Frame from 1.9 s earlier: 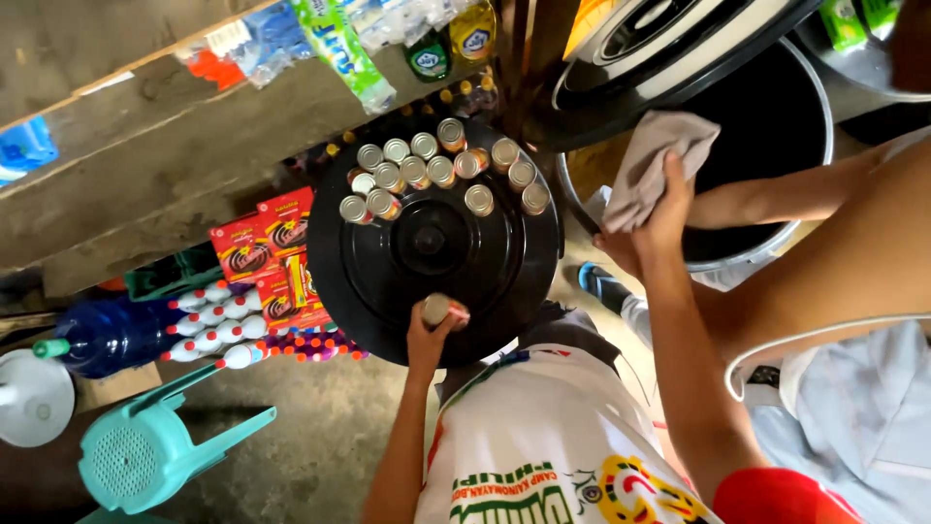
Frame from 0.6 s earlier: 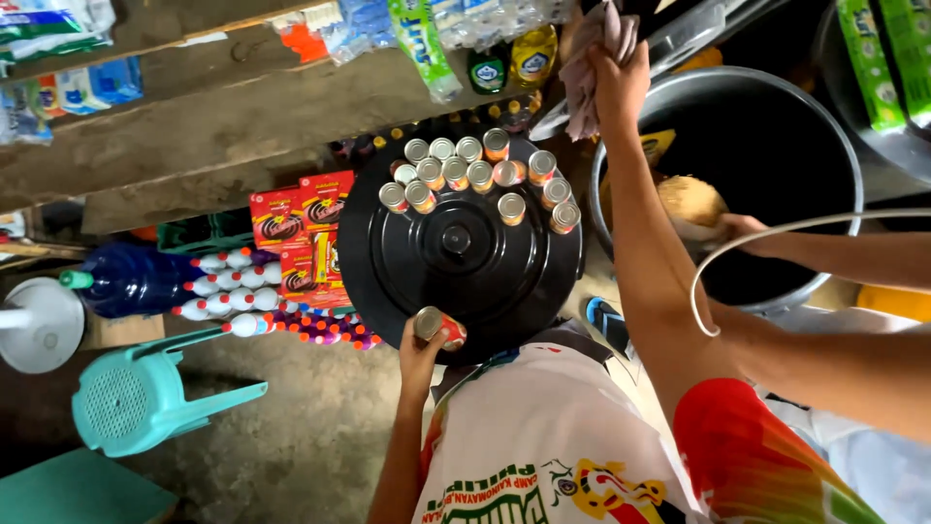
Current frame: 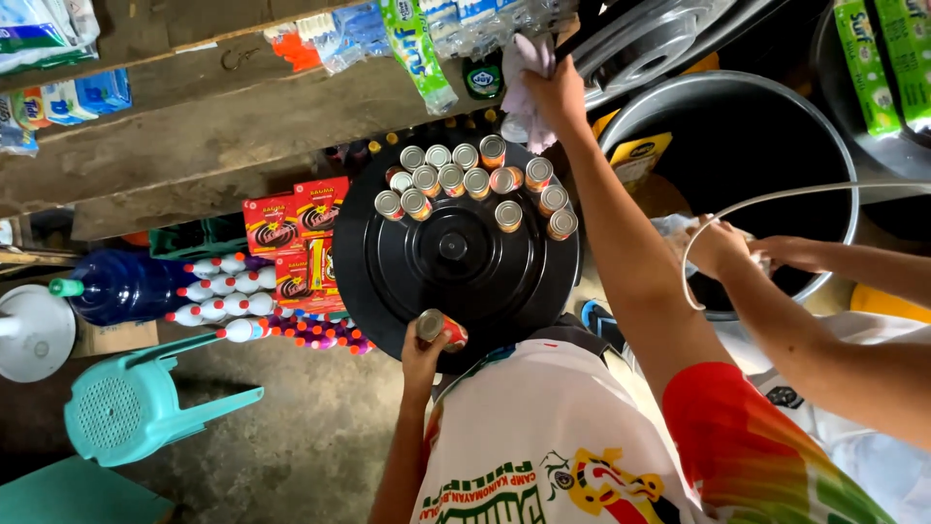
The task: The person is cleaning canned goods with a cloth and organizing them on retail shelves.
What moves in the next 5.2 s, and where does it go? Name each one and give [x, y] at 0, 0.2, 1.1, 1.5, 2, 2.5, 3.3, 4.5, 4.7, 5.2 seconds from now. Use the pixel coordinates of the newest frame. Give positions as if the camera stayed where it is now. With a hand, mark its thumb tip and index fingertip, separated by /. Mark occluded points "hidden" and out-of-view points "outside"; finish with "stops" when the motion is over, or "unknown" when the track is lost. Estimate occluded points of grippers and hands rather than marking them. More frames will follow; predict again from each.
pale grey cleaning cloth: [527, 90] [522, 92] [445, 290] [456, 267] [403, 249] [346, 319] [268, 278] [183, 479] [184, 444] [231, 403]
red and orange food can: [441, 329] [442, 330] [414, 292] [424, 285] [423, 289] [342, 266] [301, 299] [240, 436] [229, 460] [230, 452]
large dark grey bin lid: [662, 41] [656, 43] [633, 68] stops
left hand: [446, 332]/[433, 316] [447, 332]/[434, 316] [438, 298]/[418, 276] [413, 280]/[406, 257] [389, 272]/[408, 244] [314, 278]/[344, 243] [258, 306]/[284, 268] [203, 473]/[208, 439] [247, 458]/[195, 457] [244, 461]/[197, 446]
right hand: [525, 74]/[551, 57] [522, 76]/[549, 56] [464, 301]/[461, 255] [453, 288]/[448, 256] [426, 284]/[401, 241] [368, 337]/[327, 312] [293, 315]/[257, 282] [222, 494]/[162, 473] [211, 452]/[171, 437] [239, 404]/[219, 395]

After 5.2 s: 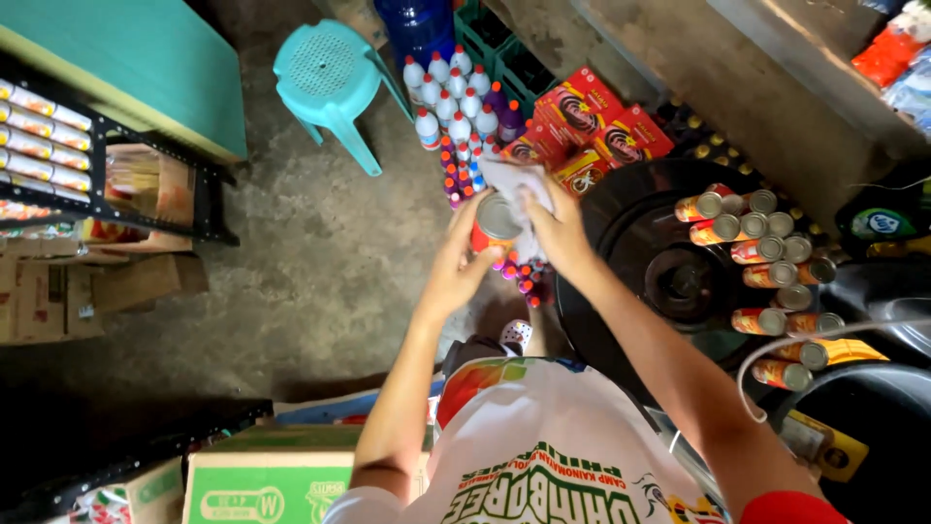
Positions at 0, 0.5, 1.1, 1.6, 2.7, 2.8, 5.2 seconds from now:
pale grey cleaning cloth: [519, 194] [509, 161] [522, 201] [545, 220] [668, 284] [663, 300] [634, 318]
red and orange food can: [496, 226] [504, 226] [495, 202] [506, 185] [650, 268] [656, 267] outside
left hand: [497, 243]/[484, 192] [476, 203]/[502, 185] [471, 186]/[516, 170] [471, 180]/[527, 171] [655, 276]/[659, 234] [657, 270]/[664, 237] unknown
right hand: [525, 202]/[518, 177] [514, 201]/[515, 148] [533, 230]/[527, 183] [554, 253]/[542, 217] [682, 273]/[695, 246] [670, 292]/[691, 269] outside

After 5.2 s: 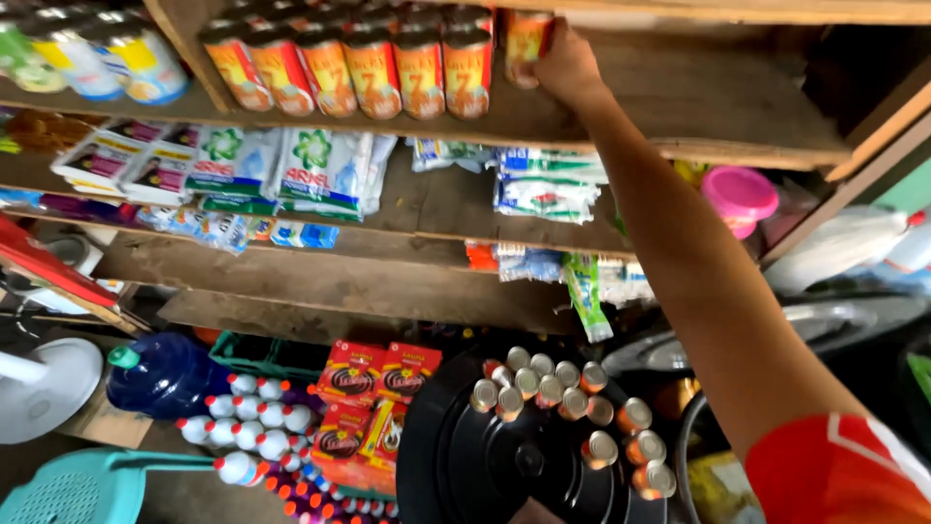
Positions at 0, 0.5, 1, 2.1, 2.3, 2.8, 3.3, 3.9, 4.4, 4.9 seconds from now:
pale grey cleaning cloth: [535, 514] [535, 514] [535, 514] [535, 514] [535, 514] outside outside outside outside outside
red and orange food can: [653, 480] [653, 480] [653, 480] [669, 494] [601, 499] outside outside outside outside outside
right hand: [517, 63]/[546, 20] [505, 62]/[530, 45] unknown

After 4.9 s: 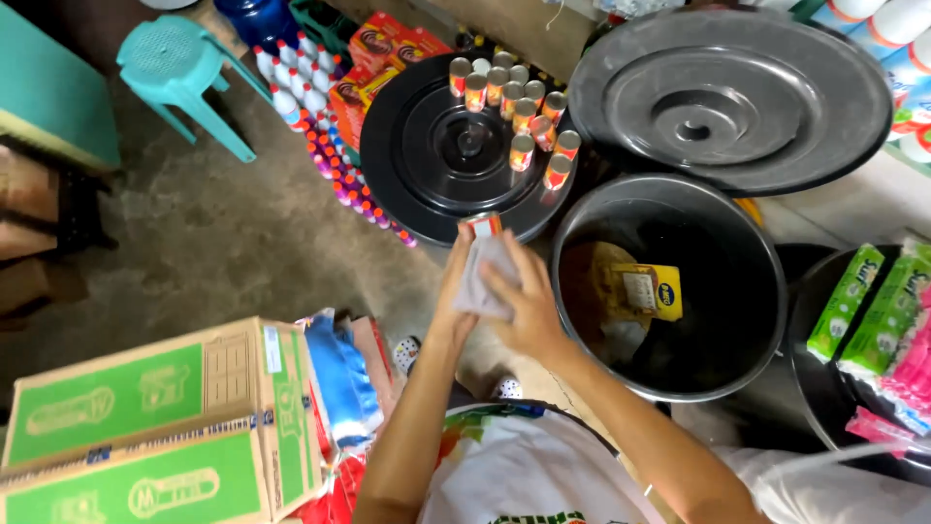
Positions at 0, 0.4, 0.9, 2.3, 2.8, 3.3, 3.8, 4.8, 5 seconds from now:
pale grey cleaning cloth: [484, 277] [487, 293] [488, 284] [587, 256] [604, 260] [574, 287] [560, 308] [570, 266] [556, 272]
red and orange food can: [482, 231] [467, 245] [462, 250] [530, 276] [533, 292] [536, 276] [540, 258] [523, 298] [514, 288]
left hand: [458, 232]/[494, 227] [444, 252]/[481, 240] [460, 257]/[494, 243] [529, 248]/[560, 251] [536, 261]/[561, 259] [563, 276]/[582, 261] [531, 259]/[566, 258] [514, 265]/[551, 263] [506, 261]/[543, 260]
right hand: [490, 298]/[486, 254] [497, 306]/[505, 259] [499, 312]/[508, 262] [573, 281]/[601, 240] [592, 292]/[630, 246] [573, 318]/[607, 271] [561, 334]/[594, 288] [551, 303]/[582, 254] [548, 303]/[574, 256]

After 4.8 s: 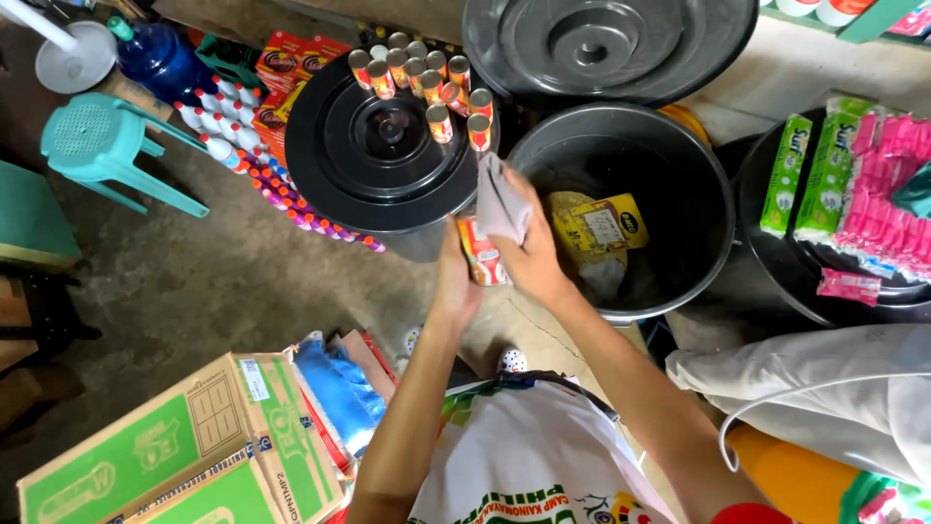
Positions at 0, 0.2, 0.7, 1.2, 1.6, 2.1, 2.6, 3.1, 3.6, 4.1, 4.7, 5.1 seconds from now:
pale grey cleaning cloth: [500, 201] [495, 212] [509, 244] [584, 267] [644, 268] [624, 289] [626, 246] [590, 205] [454, 230] [349, 204] [263, 176] [308, 177]
red and orange food can: [482, 250] [469, 242] [525, 242] [578, 241] [595, 247] [616, 254] [583, 237] [549, 251] [451, 197] [352, 169] [276, 153] [259, 151]
left hand: [449, 217]/[487, 205] [440, 216]/[477, 204] [479, 226]/[505, 219] [554, 230]/[595, 244] [601, 251]/[630, 261] [592, 238]/[629, 262] [568, 202]/[613, 217] [529, 214]/[558, 213] [422, 206]/[441, 202] [323, 172]/[346, 170] [251, 161]/[273, 161] [236, 146]/[262, 132]
right hand: [490, 240]/[499, 182] [492, 243]/[502, 190] [503, 273]/[533, 216] [545, 301]/[597, 247] [598, 291]/[654, 251] [593, 312]/[634, 268] [599, 264]/[649, 226] [561, 239]/[591, 195] [449, 257]/[450, 212] [354, 225]/[339, 182] [270, 198]/[254, 154] [298, 167]/[300, 151]

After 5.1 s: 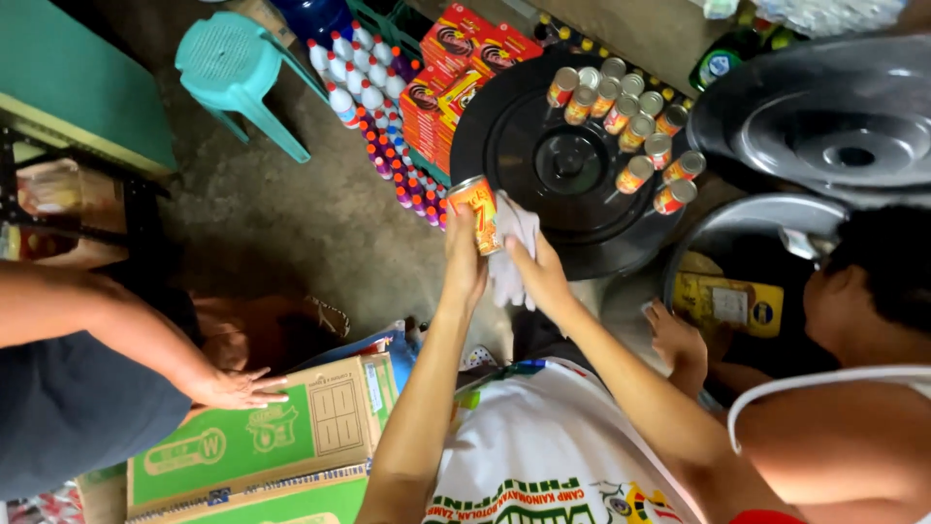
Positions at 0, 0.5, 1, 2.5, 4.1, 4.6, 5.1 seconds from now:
pale grey cleaning cloth: [514, 250] [547, 246] [559, 190] [562, 228] [565, 270] stops
red and orange food can: [476, 214] [527, 200] [510, 182] [493, 202] outside outside hidden
left hand: [456, 205]/[482, 189] [542, 228]/[525, 178] [520, 211]/[512, 162] [473, 195]/[483, 177] unknown
right hand: [510, 239]/[508, 213] [557, 202]/[533, 196] [552, 221]/[546, 182] [550, 252]/[566, 219] outside outside [766, 217]/[771, 218]

